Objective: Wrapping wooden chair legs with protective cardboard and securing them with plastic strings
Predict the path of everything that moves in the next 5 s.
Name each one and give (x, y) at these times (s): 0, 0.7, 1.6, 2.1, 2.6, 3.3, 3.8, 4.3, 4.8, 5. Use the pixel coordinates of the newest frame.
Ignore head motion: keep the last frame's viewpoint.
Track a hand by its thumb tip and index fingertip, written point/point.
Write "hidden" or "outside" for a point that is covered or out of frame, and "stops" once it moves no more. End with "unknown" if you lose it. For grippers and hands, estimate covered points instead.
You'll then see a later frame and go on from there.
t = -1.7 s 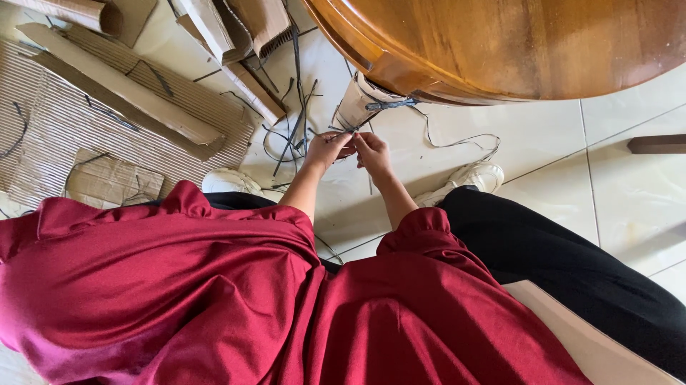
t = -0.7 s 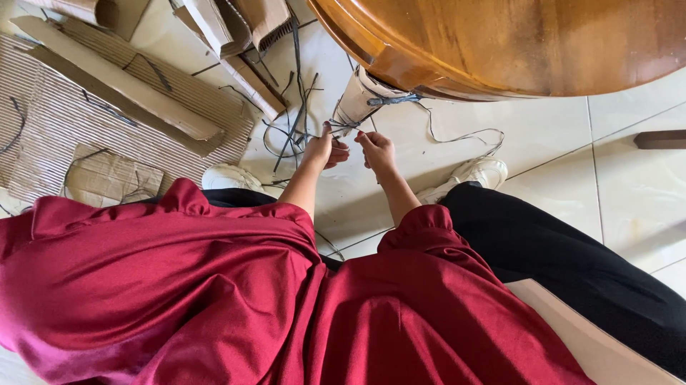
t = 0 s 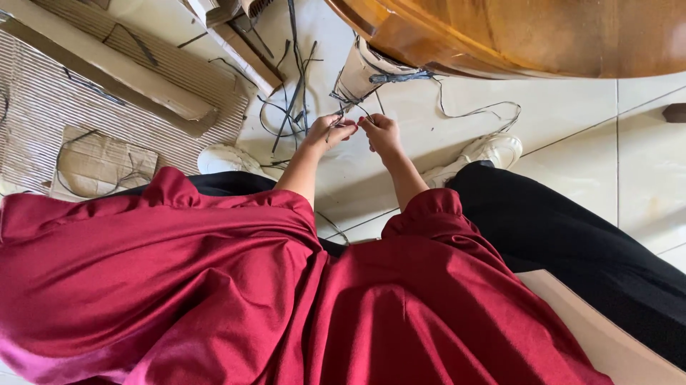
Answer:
left hand: (354, 126)/(352, 124) (347, 127)/(349, 114) (302, 95)/(299, 97) (325, 93)/(336, 98) (310, 93)/(314, 100) (352, 118)/(349, 114) (342, 116)/(347, 117) (344, 113)/(347, 115) (345, 118)/(349, 110) (348, 113)/(348, 109)
right hand: (363, 118)/(362, 125) (360, 125)/(359, 131) (382, 109)/(366, 119) (381, 114)/(368, 124) (391, 99)/(375, 118) (358, 125)/(361, 129) (359, 123)/(365, 128) (365, 115)/(372, 122) (377, 126)/(378, 131) (391, 93)/(393, 93)

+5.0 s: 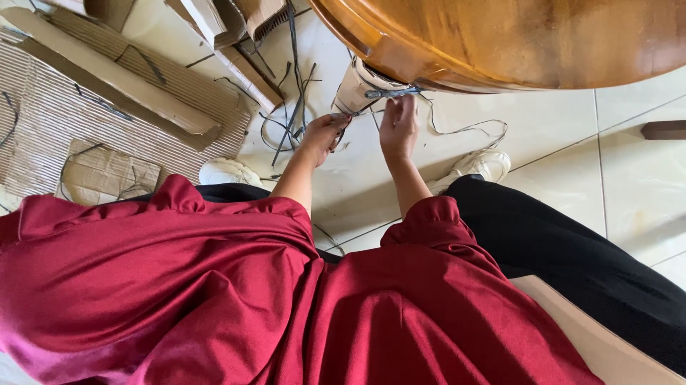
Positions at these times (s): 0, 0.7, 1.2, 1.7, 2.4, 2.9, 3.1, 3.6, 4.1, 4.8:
left hand: (347, 123)/(347, 119) (351, 128)/(348, 121) (351, 126)/(346, 121) (351, 126)/(348, 122) (347, 133)/(348, 125) (348, 139)/(349, 132) (350, 142)/(350, 135) (333, 147)/(346, 140) (334, 133)/(349, 123) (345, 130)/(349, 127)
right hand: (388, 103)/(390, 103) (355, 121)/(357, 125) (351, 128)/(356, 128) (349, 129)/(358, 130) (350, 128)/(356, 129) (348, 129)/(355, 130) (349, 131)/(356, 130) stops

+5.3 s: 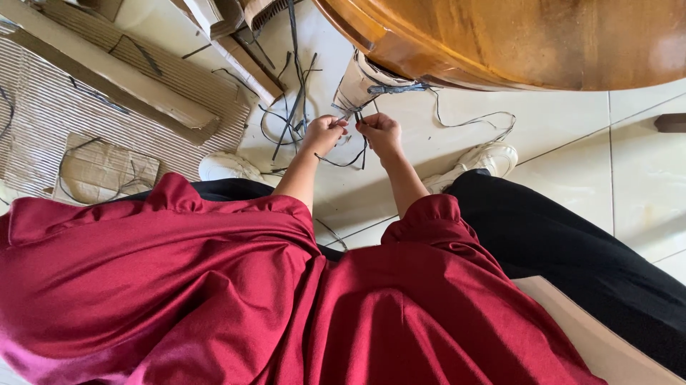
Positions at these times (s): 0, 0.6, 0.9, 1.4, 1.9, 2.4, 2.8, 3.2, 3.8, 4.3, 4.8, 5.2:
left hand: (343, 129)/(348, 126) (341, 132)/(348, 127) (341, 132)/(349, 127) (341, 132)/(348, 128) (349, 130)/(351, 126) (356, 124)/(353, 122) (357, 120)/(353, 118) (354, 117)/(355, 126) (351, 115)/(353, 118) stops
right hand: (356, 125)/(362, 123) (358, 125)/(364, 125) (359, 126)/(364, 126) (361, 127)/(364, 127) (357, 132)/(360, 130) (353, 137)/(357, 134) (356, 136)/(359, 133) (369, 131)/(370, 136) (368, 132)/(370, 127) (360, 119)/(355, 120) (361, 123)/(356, 125) (361, 128)/(356, 131)

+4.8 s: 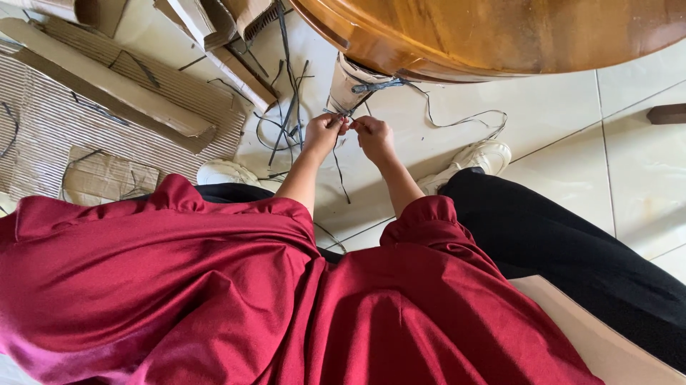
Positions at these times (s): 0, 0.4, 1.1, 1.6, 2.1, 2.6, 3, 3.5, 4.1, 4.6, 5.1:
left hand: (345, 121)/(347, 123) (343, 120)/(346, 123) (340, 120)/(343, 121) (338, 124)/(341, 124) (336, 126)/(339, 124) (328, 118)/(332, 120) (331, 118)/(335, 121) (332, 121)/(335, 120) (332, 123)/(335, 120) (336, 125)/(338, 124) (337, 128)/(340, 130)
right hand: (356, 126)/(351, 128) (357, 130)/(352, 134) (362, 140)/(358, 141) (365, 149)/(365, 150) (364, 145)/(362, 148) (388, 121)/(377, 122) (397, 117)/(387, 115) (397, 122)/(386, 122) (396, 126)/(386, 127) (387, 129)/(380, 133) (379, 131)/(374, 137)

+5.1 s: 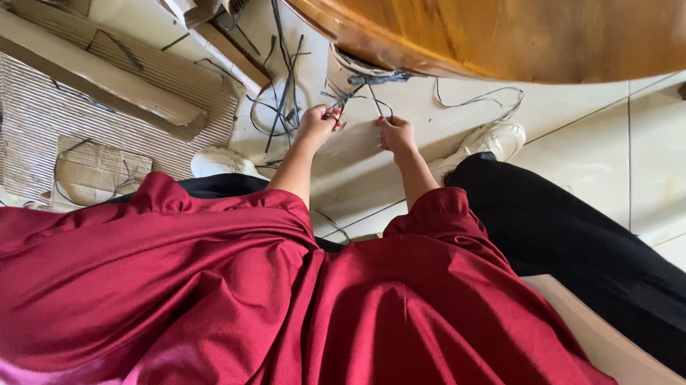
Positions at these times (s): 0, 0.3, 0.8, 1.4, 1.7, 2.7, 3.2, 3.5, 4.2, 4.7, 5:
left hand: (338, 113)/(342, 116) (336, 110)/(338, 115) (318, 93)/(328, 112) (315, 90)/(324, 91) (338, 99)/(339, 96) (351, 102)/(345, 99) (351, 106)/(345, 100) (352, 105)/(345, 101) (347, 108)/(346, 102) (344, 109)/(343, 101) (342, 107)/(337, 101)
right hand: (382, 117)/(378, 122) (386, 117)/(378, 122) (406, 96)/(396, 93) (351, 110)/(355, 100) (359, 105)/(359, 103) (356, 101)/(354, 97) (355, 100)/(363, 92) (351, 103)/(358, 93) (350, 100)/(361, 94) (351, 101)/(354, 100) (345, 111)/(353, 98)

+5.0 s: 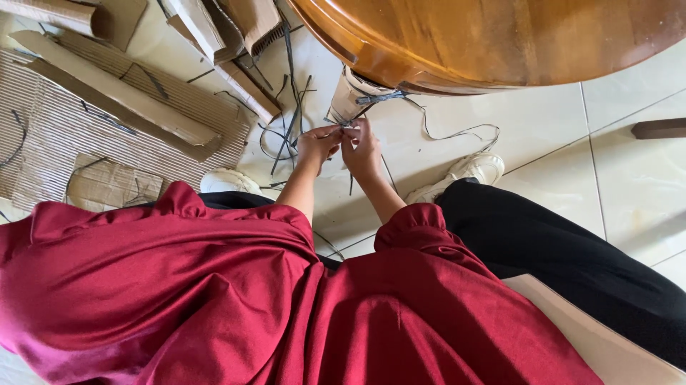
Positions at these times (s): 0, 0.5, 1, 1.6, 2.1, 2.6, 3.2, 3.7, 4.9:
left hand: (341, 133)/(337, 128) (343, 133)/(339, 131) (344, 128)/(345, 132) (322, 127)/(327, 130) (344, 158)/(343, 157) (336, 160)/(341, 161) (334, 151)/(331, 144) (349, 129)/(336, 98) (404, 161)/(399, 122)
right hand: (345, 137)/(352, 125) (347, 140)/(352, 127) (353, 134)/(356, 130) (378, 130)/(382, 129) (346, 170)/(348, 163) (356, 167)/(362, 167) (345, 172)/(346, 166) (352, 134)/(361, 124) (448, 114)/(468, 103)

